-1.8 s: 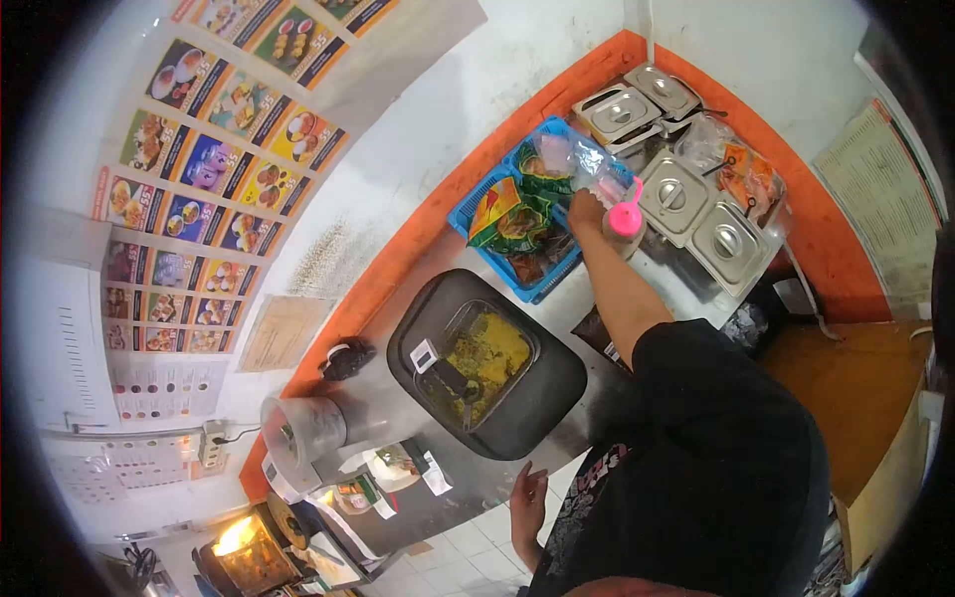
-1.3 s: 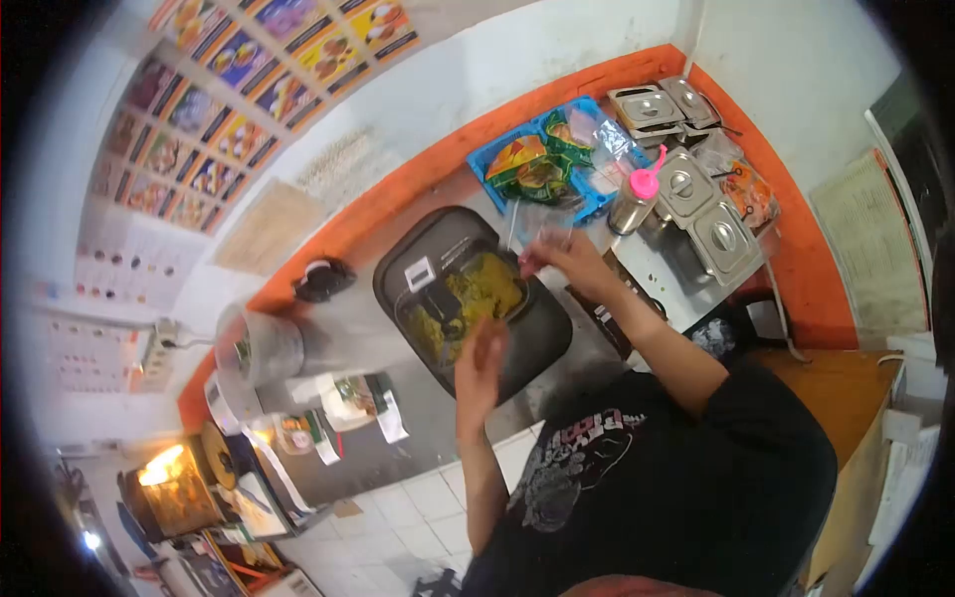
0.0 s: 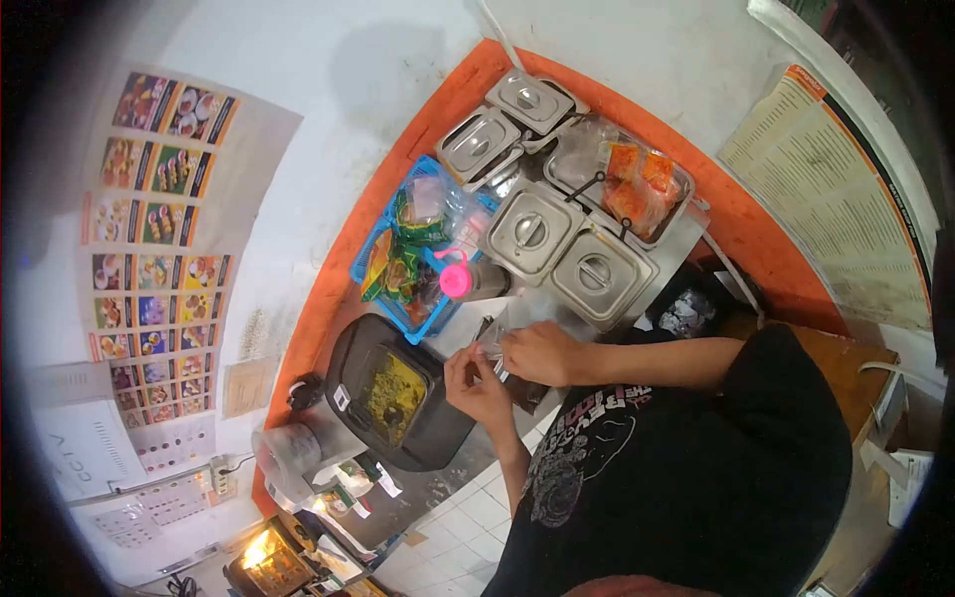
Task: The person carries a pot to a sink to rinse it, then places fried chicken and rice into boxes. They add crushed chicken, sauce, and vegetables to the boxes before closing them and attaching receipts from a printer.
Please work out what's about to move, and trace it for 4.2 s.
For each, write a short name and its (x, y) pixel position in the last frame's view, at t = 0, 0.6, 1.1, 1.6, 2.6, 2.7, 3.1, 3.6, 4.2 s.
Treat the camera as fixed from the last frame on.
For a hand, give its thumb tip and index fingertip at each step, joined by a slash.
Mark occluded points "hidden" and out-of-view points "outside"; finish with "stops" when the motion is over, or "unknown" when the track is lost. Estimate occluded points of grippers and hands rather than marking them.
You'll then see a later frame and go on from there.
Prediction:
small clear plastic sauce cup: (489, 352) (505, 295) (443, 355) (428, 367) (424, 357) (429, 370) (435, 385) stops
small steel pan lid: (530, 100) (530, 100) (518, 99) (454, 96) (463, 142) stops
long-handled sauce ladle: hidden hidden hidden hidden hidden hidden (544, 118) (539, 108) (557, 139)
left hand: (481, 349)/(478, 347) (519, 308)/(500, 285) (469, 351)/(424, 341) (453, 362)/(410, 358) (444, 355)/(404, 349) (446, 367)/(408, 364) (454, 382)/(416, 379) (457, 383)/(416, 378) (460, 379)/(418, 370)
right hand: (507, 355)/(517, 349) (513, 293)/(511, 283) (522, 94)/(523, 91) (460, 97)/(462, 95) (574, 103)/(576, 101) (570, 108)/(571, 107) (562, 116)/(552, 116) (562, 101)/(563, 102) (576, 114)/(579, 115)

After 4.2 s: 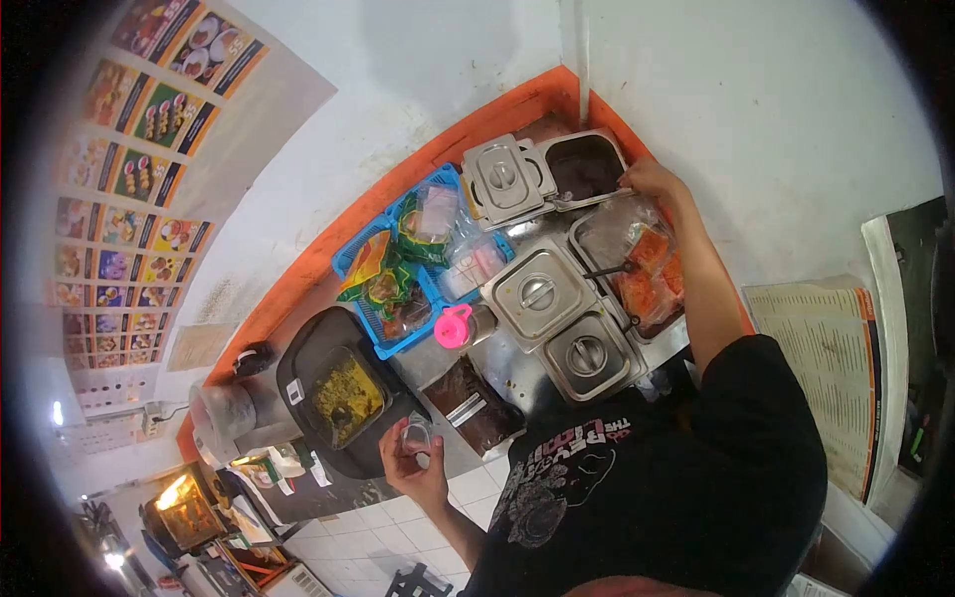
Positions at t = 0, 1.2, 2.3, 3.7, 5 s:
long-handled sauce ladle: (592, 199) (578, 182) (572, 184) (581, 190) (582, 193)
right hand: (622, 181)/(624, 182) (596, 181)/(589, 178) (591, 149)/(591, 149) (618, 177)/(619, 174) (611, 185)/(606, 184)

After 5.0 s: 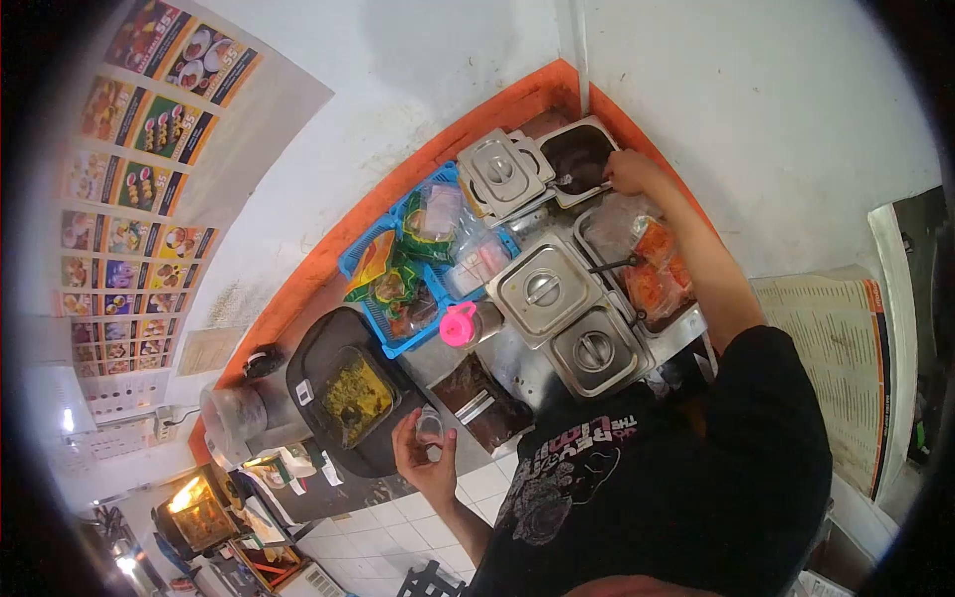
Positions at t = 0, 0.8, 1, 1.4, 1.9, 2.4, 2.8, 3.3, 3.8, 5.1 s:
small clear plastic sauce cup: (430, 430) (434, 424) (434, 424) (433, 424) (431, 417) (432, 413) (422, 417) (426, 419) (423, 384) (587, 126)
long-handled sauce ladle: (585, 187) (576, 181) (579, 186) (579, 169) (587, 177) (581, 176) (616, 170) (590, 184) (600, 188) (639, 131)
left hand: (452, 431)/(416, 414) (457, 429)/(421, 410) (456, 428)/(421, 410) (455, 428)/(418, 408) (454, 423)/(418, 404) (456, 417)/(421, 397) (445, 419)/(410, 400) (449, 424)/(409, 402) (451, 389)/(401, 358) (610, 139)/(580, 88)
right hand: (615, 179)/(610, 177) (603, 178)/(595, 175) (612, 181)/(604, 180) (609, 157)/(608, 157) (620, 171)/(619, 171) (604, 168)/(605, 167) (641, 169)/(640, 167) (610, 186)/(606, 183) (633, 190)/(630, 188) (697, 168)/(693, 162)

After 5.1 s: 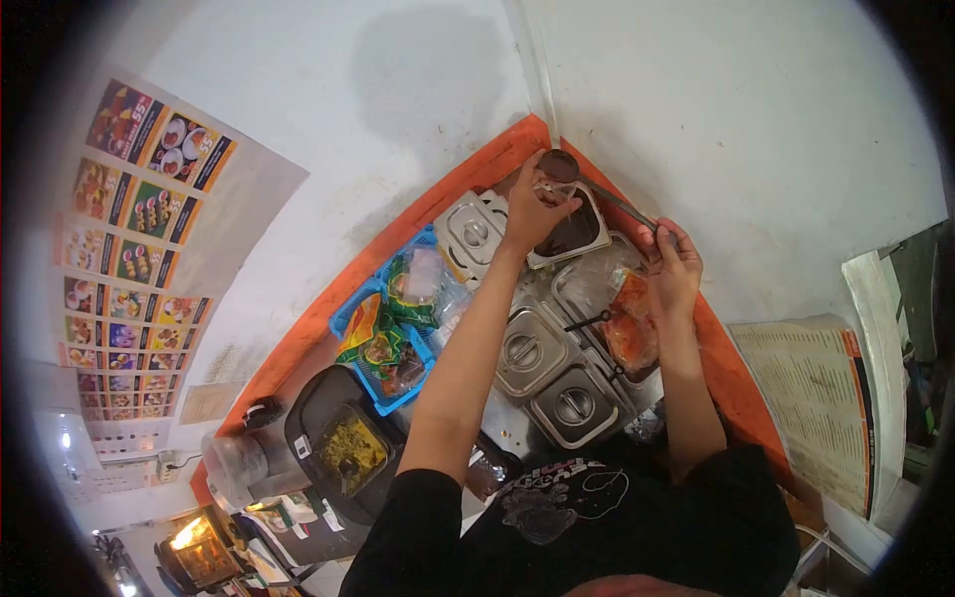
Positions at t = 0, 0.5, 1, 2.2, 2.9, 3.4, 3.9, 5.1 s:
small clear plastic sauce cup: (554, 191) (555, 189) (560, 187) (556, 190) (524, 204) (529, 294) (450, 476) outside
long-handled sauce ladle: (604, 194) (611, 199) (616, 202) (603, 205) (605, 226) hidden hidden hidden
left hand: (577, 203)/(546, 152) (581, 207)/(547, 152) (586, 204)/(552, 149) (577, 205)/(546, 151) (536, 220)/(501, 166) (542, 361)/(472, 255) (430, 543)/(336, 539) outside
right hand: (664, 228)/(661, 221) (670, 230)/(666, 221) (672, 237)/(667, 227) (663, 234)/(656, 230) (636, 237)/(634, 229) (530, 312)/(507, 264) (458, 512)/(442, 487) outside

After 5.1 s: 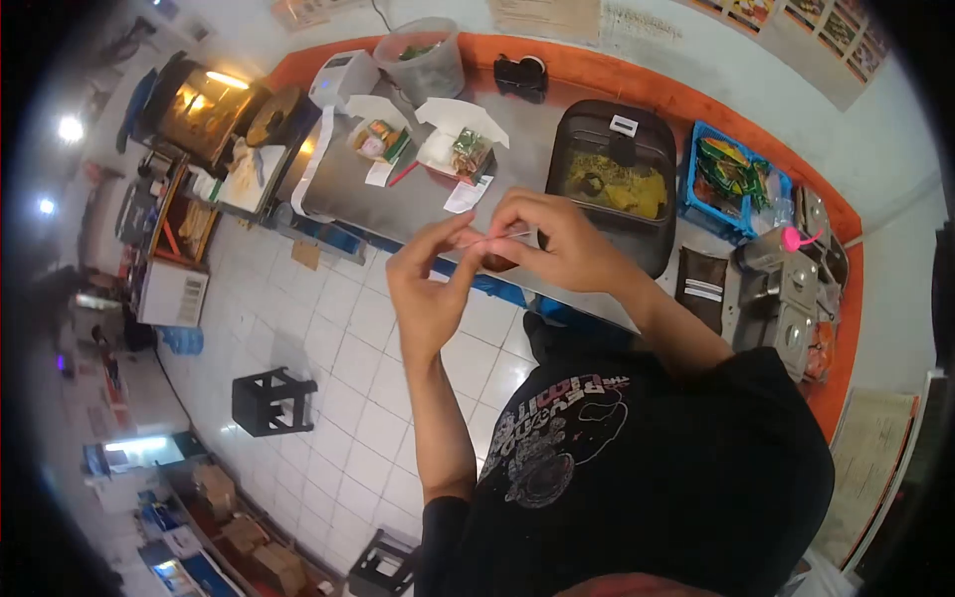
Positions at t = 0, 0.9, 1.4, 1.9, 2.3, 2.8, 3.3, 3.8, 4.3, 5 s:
small clear plastic sauce cup: (497, 251) (434, 156) (449, 170) stops
black mesh food cover: (612, 185) (612, 185) (608, 186) (619, 46) (594, 52) stops
metal serving scoop: hidden hidden hidden (557, 114) (595, 174) (619, 185) (563, 174) (591, 187) (530, 146) (475, 155)
left hand: (488, 254)/(474, 221) (428, 146)/(431, 138) (433, 142)/(439, 127) (477, 169)/(489, 158) (544, 215)/(550, 193) (558, 207)/(557, 176) (558, 208)/(558, 178) (555, 205)/(557, 177) (502, 216)/(517, 206) (417, 195)/(425, 190)
right hand: (508, 247)/(511, 233) (539, 261)/(539, 262) (605, 279)/(588, 273) (611, 91)/(600, 90) (590, 191)/(597, 192) (617, 206)/(620, 197) (563, 191)/(563, 188) (612, 195)/(609, 197) (550, 160)/(549, 154) (483, 168)/(484, 161)

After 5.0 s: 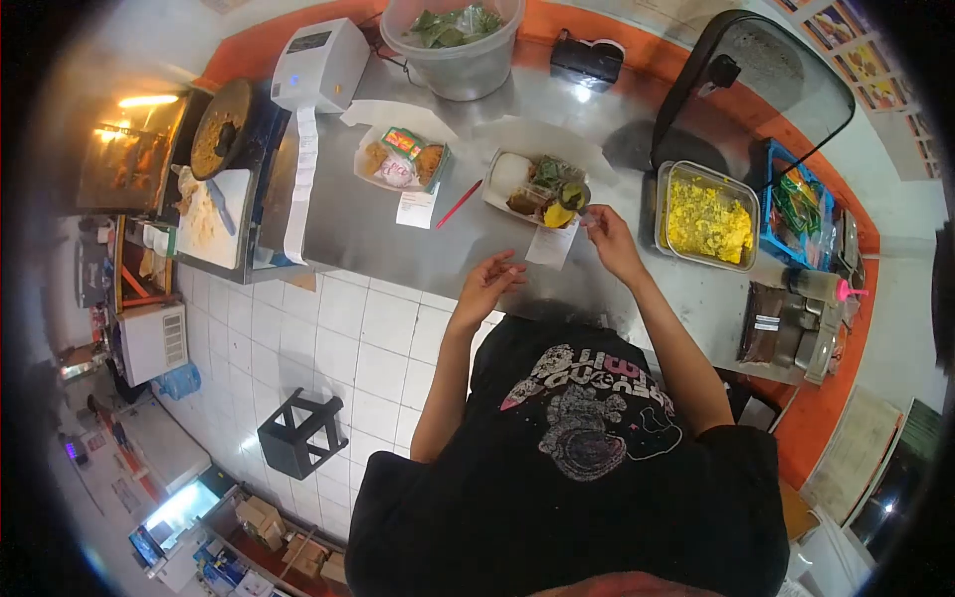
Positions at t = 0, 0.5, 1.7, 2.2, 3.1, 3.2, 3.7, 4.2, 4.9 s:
black mesh food cover: (751, 99) (751, 99) (702, 240) (694, 226) stops
metal serving scoop: (573, 197) (700, 239) (701, 238) (701, 238) (701, 238) (701, 238) (701, 238) (701, 238) hidden
red pen: (460, 203) (460, 203) (460, 203) (466, 196) (560, 263) (558, 259) (554, 261) (573, 266) (591, 230)
left hand: (513, 269)/(514, 251) (642, 184)/(645, 147) (596, 327)/(602, 302) (466, 211)/(461, 203) (516, 283)/(533, 266) (514, 284)/(532, 267) (512, 283)/(533, 266) (512, 270)/(528, 258) (492, 228)/(500, 182)
right hand: (591, 224)/(589, 211) (704, 256)/(704, 246) (727, 337)/(711, 328) (663, 297)/(657, 294) (556, 256)/(555, 252) (553, 251)/(552, 249) (551, 253)/(550, 250) (568, 264)/(574, 251) (536, 242)/(559, 196)

